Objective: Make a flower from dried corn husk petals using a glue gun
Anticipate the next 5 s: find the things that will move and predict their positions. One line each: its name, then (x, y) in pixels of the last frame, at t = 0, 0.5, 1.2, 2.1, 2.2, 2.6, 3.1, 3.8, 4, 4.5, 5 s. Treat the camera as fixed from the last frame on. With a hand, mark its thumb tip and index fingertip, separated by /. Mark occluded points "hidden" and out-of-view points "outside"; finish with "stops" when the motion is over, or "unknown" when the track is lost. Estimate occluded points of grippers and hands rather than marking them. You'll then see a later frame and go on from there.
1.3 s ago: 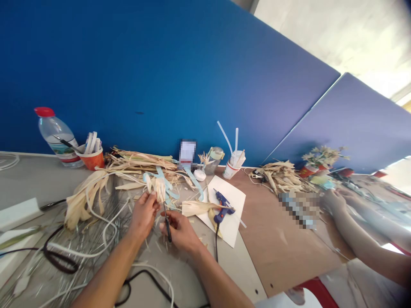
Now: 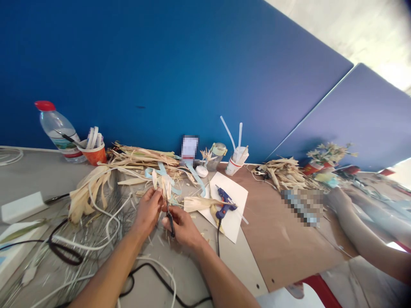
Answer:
black-handled scissors: (169, 215) (169, 215) (169, 217) (169, 216) (169, 216) (170, 215) (175, 210) (190, 196) (196, 192) (193, 195) (202, 195)
pointed corn husk petal: (155, 180) (154, 180) (151, 178) (152, 178) (152, 178) (154, 178) (164, 181) (169, 184) (176, 190) (166, 184) (164, 184)
pale corn husk strip: (165, 186) (164, 186) (163, 186) (165, 186) (165, 186) (168, 186) (177, 191) (173, 190) (182, 192) (177, 202) (183, 193)
left hand: (164, 189)/(162, 194) (164, 188)/(160, 195) (163, 187)/(159, 190) (164, 188)/(160, 190) (164, 187)/(160, 190) (166, 188)/(162, 190) (173, 193)/(170, 195) (175, 195)/(173, 197) (181, 200)/(178, 202) (174, 193)/(172, 197) (175, 194)/(176, 194)
right hand: (162, 220)/(158, 212) (162, 220)/(157, 216) (163, 222)/(162, 217) (163, 222)/(161, 217) (164, 222)/(162, 217) (164, 222)/(163, 216) (167, 215)/(167, 213) (181, 204)/(184, 195) (187, 198)/(191, 192) (183, 204)/(187, 196) (192, 199)/(197, 194)

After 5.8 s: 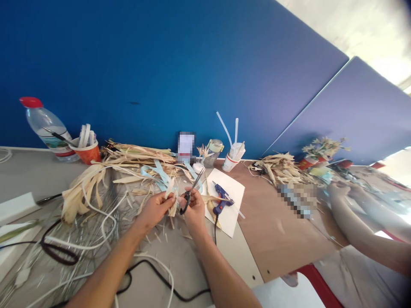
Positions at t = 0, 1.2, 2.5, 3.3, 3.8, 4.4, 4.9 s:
black-handled scissors: (191, 191) (173, 206) stops
pointed corn husk petal: (170, 187) (157, 182) (161, 183) stops
pale corn husk strip: (174, 201) (169, 192) (171, 193) stops
left hand: (179, 199)/(176, 202) (169, 192)/(166, 195) (173, 193)/(169, 198) stops
right hand: (180, 198)/(186, 190) (167, 209)/(168, 203) (167, 209)/(167, 203) (168, 207)/(168, 200) stops

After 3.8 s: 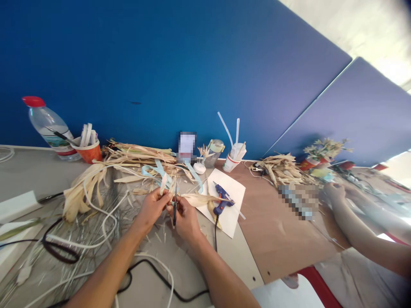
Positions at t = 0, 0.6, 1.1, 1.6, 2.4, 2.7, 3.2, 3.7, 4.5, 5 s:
black-handled scissors: (175, 204) (176, 204) (175, 204) (179, 202) (180, 201) (180, 201) (181, 199) (189, 194) (180, 204) (179, 203)
pointed corn husk petal: (164, 183) (163, 182) (164, 184) (163, 182) (164, 183) (165, 183) (158, 180) (157, 179) (150, 178) (145, 177)
pale corn husk strip: (173, 193) (173, 193) (174, 193) (174, 192) (176, 192) (177, 192) (171, 193) (171, 194) (163, 201) (163, 201)
left hand: (174, 194)/(170, 199) (174, 193)/(170, 198) (175, 195)/(171, 200) (174, 194)/(171, 197) (175, 195)/(172, 198) (176, 196)/(172, 200) (170, 192)/(166, 195) (168, 190)/(164, 192) (164, 188)/(162, 188) (161, 186)/(156, 181)
right hand: (169, 207)/(168, 200) (169, 207)/(168, 201) (169, 207)/(168, 198) (171, 205)/(170, 200) (172, 204)/(173, 197) (173, 204)/(172, 197) (174, 204)/(175, 201) (182, 199)/(182, 194) (173, 209)/(173, 201) (173, 209)/(172, 202)

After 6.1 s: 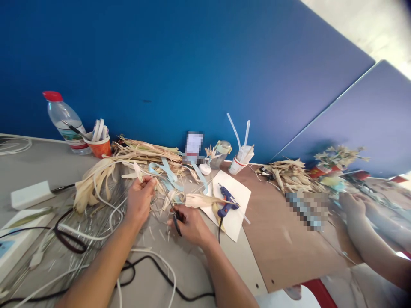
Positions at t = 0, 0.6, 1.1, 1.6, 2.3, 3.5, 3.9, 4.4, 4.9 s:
black-handled scissors: (175, 212) (180, 211) (184, 205) (185, 203) (185, 201) (192, 191) stops
pointed corn husk petal: (138, 173) (138, 172) (148, 174) (158, 175) (165, 180) (164, 180) (171, 182) (175, 182) (176, 183)
pale corn husk strip: (168, 200) (168, 200) (168, 200) (168, 200) (168, 200) (168, 200) (183, 202) (184, 207) (185, 207)
left hand: (157, 179)/(152, 180) (157, 179)/(153, 180) (164, 182)/(162, 179) (171, 186)/(170, 183) (173, 189)/(172, 188) (173, 188)/(171, 188) (179, 192)/(178, 193) (183, 198)/(180, 198) (183, 202)/(177, 203)
right hand: (170, 222)/(171, 220) (173, 216)/(173, 212) (177, 210)/(179, 200) (186, 210)/(190, 194) (184, 217)/(180, 201) (185, 204)/(182, 191) (185, 203)/(180, 202) (182, 198)/(182, 207) (183, 198)/(183, 207)

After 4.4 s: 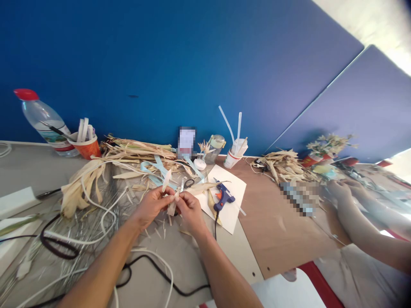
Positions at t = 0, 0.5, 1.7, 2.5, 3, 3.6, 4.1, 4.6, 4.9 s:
pointed corn husk petal: (167, 180) (168, 181) (171, 182) (170, 182) (177, 188) (176, 186) (171, 183) (172, 184) (170, 182)
pale corn husk strip: (173, 205) (174, 206) (178, 206) (188, 196) (186, 196) (185, 198) (178, 207) (185, 204) (184, 201)
left hand: (176, 195)/(173, 196) (176, 199)/(171, 201) (177, 199)/(174, 200) (178, 195)/(179, 195) (182, 202)/(178, 207) (180, 197)/(179, 200) (179, 198)/(175, 200) (179, 200)/(174, 204) (177, 194)/(175, 199)
right hand: (176, 196)/(176, 204) (176, 196)/(177, 205) (178, 195)/(179, 201) (195, 186)/(194, 192) (192, 187)/(192, 194) (189, 189)/(188, 197) (181, 196)/(181, 205) (187, 193)/(189, 200) (189, 190)/(189, 198)

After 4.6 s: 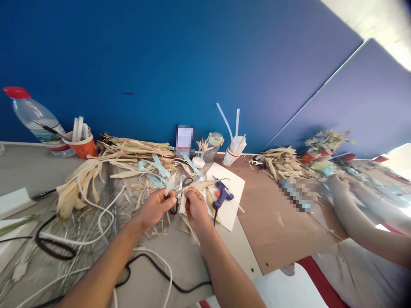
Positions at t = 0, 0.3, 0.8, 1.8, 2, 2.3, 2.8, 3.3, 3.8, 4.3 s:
pointed corn husk petal: (170, 183) (167, 180) (174, 179) (180, 183) (182, 183) (185, 184) (183, 183) (181, 185) stops
pale corn husk strip: (182, 203) (182, 200) (185, 192) (191, 188) (191, 188) (191, 188) (191, 186) (189, 186) (188, 188) (185, 185)
left hand: (177, 199)/(172, 203) (175, 193)/(173, 198) (168, 187)/(174, 192) (176, 192)/(179, 189) (178, 194)/(181, 192) (179, 196)/(183, 191) (180, 195)/(180, 192) stops
right hand: (185, 192)/(187, 199) (187, 188)/(187, 196) (193, 184)/(191, 191) (195, 184)/(193, 190) (194, 185)/(193, 189) (195, 185)/(194, 190) (193, 185)/(191, 190) (183, 191)/(184, 196) stops

